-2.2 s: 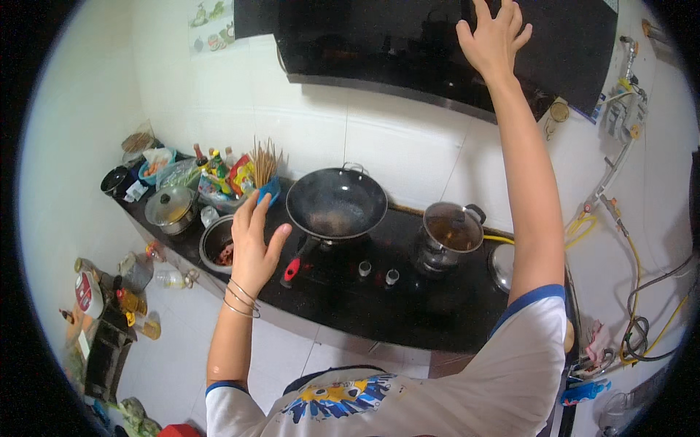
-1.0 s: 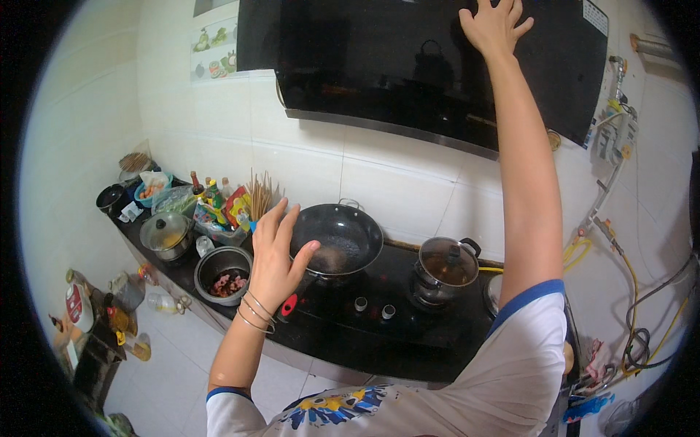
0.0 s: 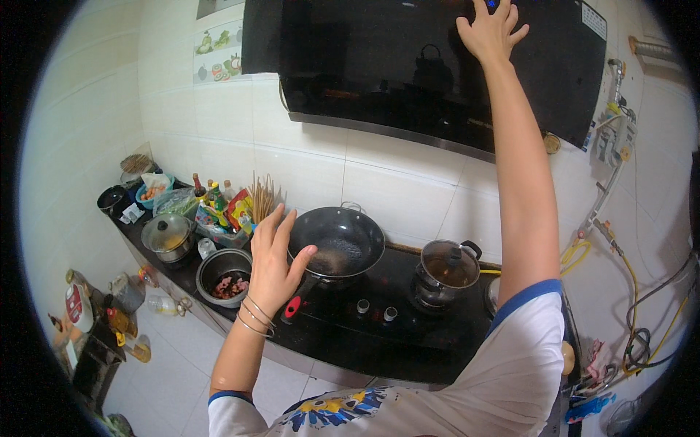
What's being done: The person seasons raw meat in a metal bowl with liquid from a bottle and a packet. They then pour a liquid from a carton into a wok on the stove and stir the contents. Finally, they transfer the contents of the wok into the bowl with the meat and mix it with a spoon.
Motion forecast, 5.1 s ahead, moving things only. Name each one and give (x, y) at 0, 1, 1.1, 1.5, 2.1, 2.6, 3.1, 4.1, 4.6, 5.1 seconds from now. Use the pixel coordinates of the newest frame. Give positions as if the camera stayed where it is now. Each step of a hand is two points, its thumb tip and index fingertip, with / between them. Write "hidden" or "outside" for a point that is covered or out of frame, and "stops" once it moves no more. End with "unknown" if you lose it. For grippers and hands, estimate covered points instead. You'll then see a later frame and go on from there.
left hand: (309, 249)/(291, 212) (306, 247)/(287, 213) (307, 247)/(289, 212) (293, 254)/(276, 223) (335, 316)/(333, 287) (411, 409)/(423, 392) (386, 372)/(382, 359) (311, 309)/(307, 308) stops

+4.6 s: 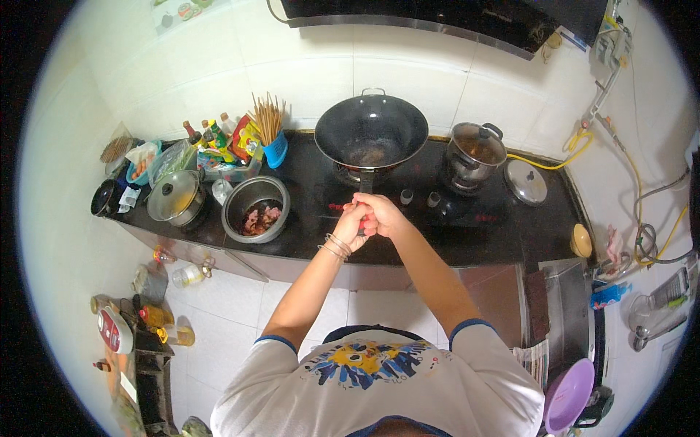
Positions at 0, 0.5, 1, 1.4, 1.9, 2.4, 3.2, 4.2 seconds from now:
black wok with red handle: (371, 132) (360, 129) (361, 130) (361, 131) (356, 123) (357, 130) (361, 124) (352, 124)

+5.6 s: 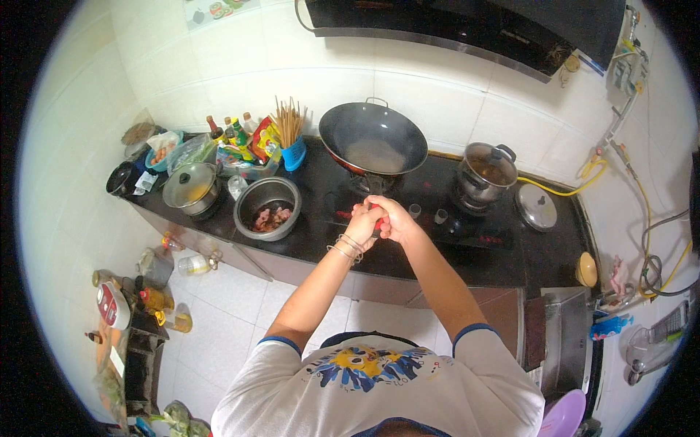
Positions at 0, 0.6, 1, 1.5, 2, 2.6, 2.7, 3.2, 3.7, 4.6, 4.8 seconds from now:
right hand: (372, 197)/(367, 206) (373, 203)/(371, 213) (373, 200)/(369, 210) (373, 204)/(371, 214) (375, 208)/(370, 216) (375, 206)/(373, 215) (377, 207)/(373, 215) (372, 207)/(368, 216) (375, 208)/(373, 218) (373, 210)/(368, 219) (372, 211)/(367, 221)

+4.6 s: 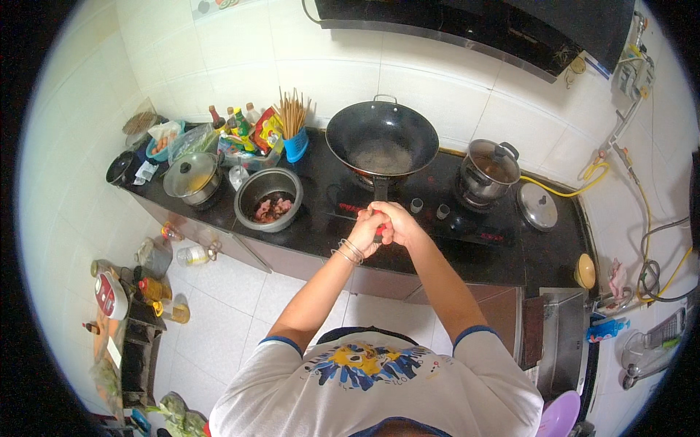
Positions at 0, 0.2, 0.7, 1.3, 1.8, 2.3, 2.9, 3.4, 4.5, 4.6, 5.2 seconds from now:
right hand: (376, 203)/(370, 212) (375, 204)/(370, 214) (373, 196)/(368, 205) (377, 197)/(373, 205) (380, 199)/(374, 206) (381, 201)/(377, 209) (378, 203)/(373, 211) (369, 203)/(361, 210) (366, 198)/(357, 207) (365, 204)/(356, 211) (370, 192)/(359, 195)

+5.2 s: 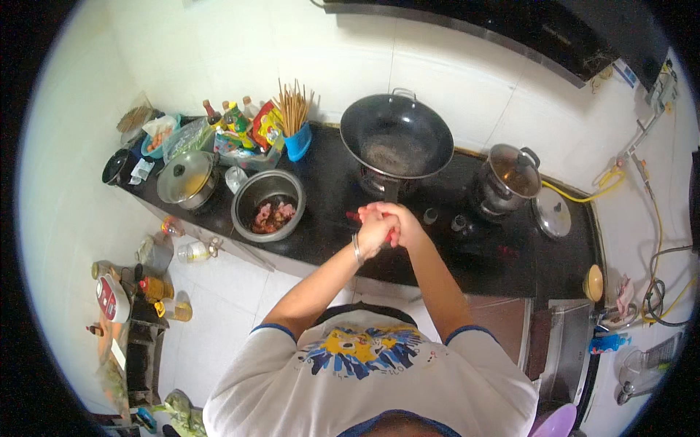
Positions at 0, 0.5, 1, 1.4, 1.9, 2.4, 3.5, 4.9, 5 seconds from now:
black wok with red handle: (396, 137) (395, 136) (400, 135) (398, 140) (387, 140) (324, 156) (298, 170) (286, 168) (285, 165)
left hand: (398, 221)/(397, 227) (395, 216)/(395, 223) (402, 214)/(402, 218) (398, 221)/(397, 227) (390, 235)/(389, 237) (347, 254)/(349, 255) (316, 275)/(319, 266) (313, 287)/(317, 294) (313, 287)/(318, 292)
right hand: (381, 206)/(369, 209) (381, 210)/(371, 212) (385, 198)/(373, 203) (383, 210)/(372, 214) (372, 221)/(364, 226) (327, 243)/(323, 248) (302, 265)/(302, 269) (313, 276)/(320, 275) (311, 274)/(321, 272)

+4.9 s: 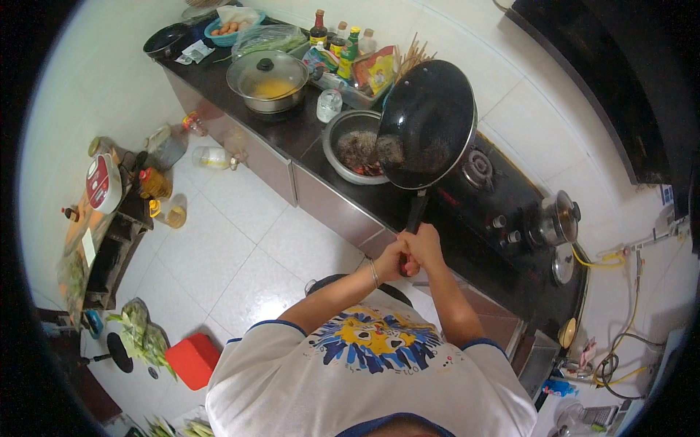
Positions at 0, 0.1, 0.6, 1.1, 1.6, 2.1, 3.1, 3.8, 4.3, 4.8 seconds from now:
black wok with red handle: (427, 125) (426, 122) (419, 111) (421, 109) (435, 115) (440, 115) (464, 120) (454, 142) (431, 151) (431, 141)
left hand: (409, 248)/(410, 257) (407, 249)/(410, 255) (404, 248)/(414, 251) (404, 246)/(414, 248) (412, 247)/(414, 245) (413, 252)/(415, 243) (321, 192)/(310, 190) (377, 72)/(376, 68) (398, 82)/(398, 83) (406, 57)/(405, 56)
right hand: (403, 236)/(407, 237) (404, 235)/(411, 235) (405, 230)/(413, 229) (404, 229)/(411, 228) (397, 226)/(397, 223) (393, 220)/(390, 223) (448, 223)/(446, 230) (407, 220)/(400, 228) (348, 209)/(343, 216) (351, 195)/(346, 208)

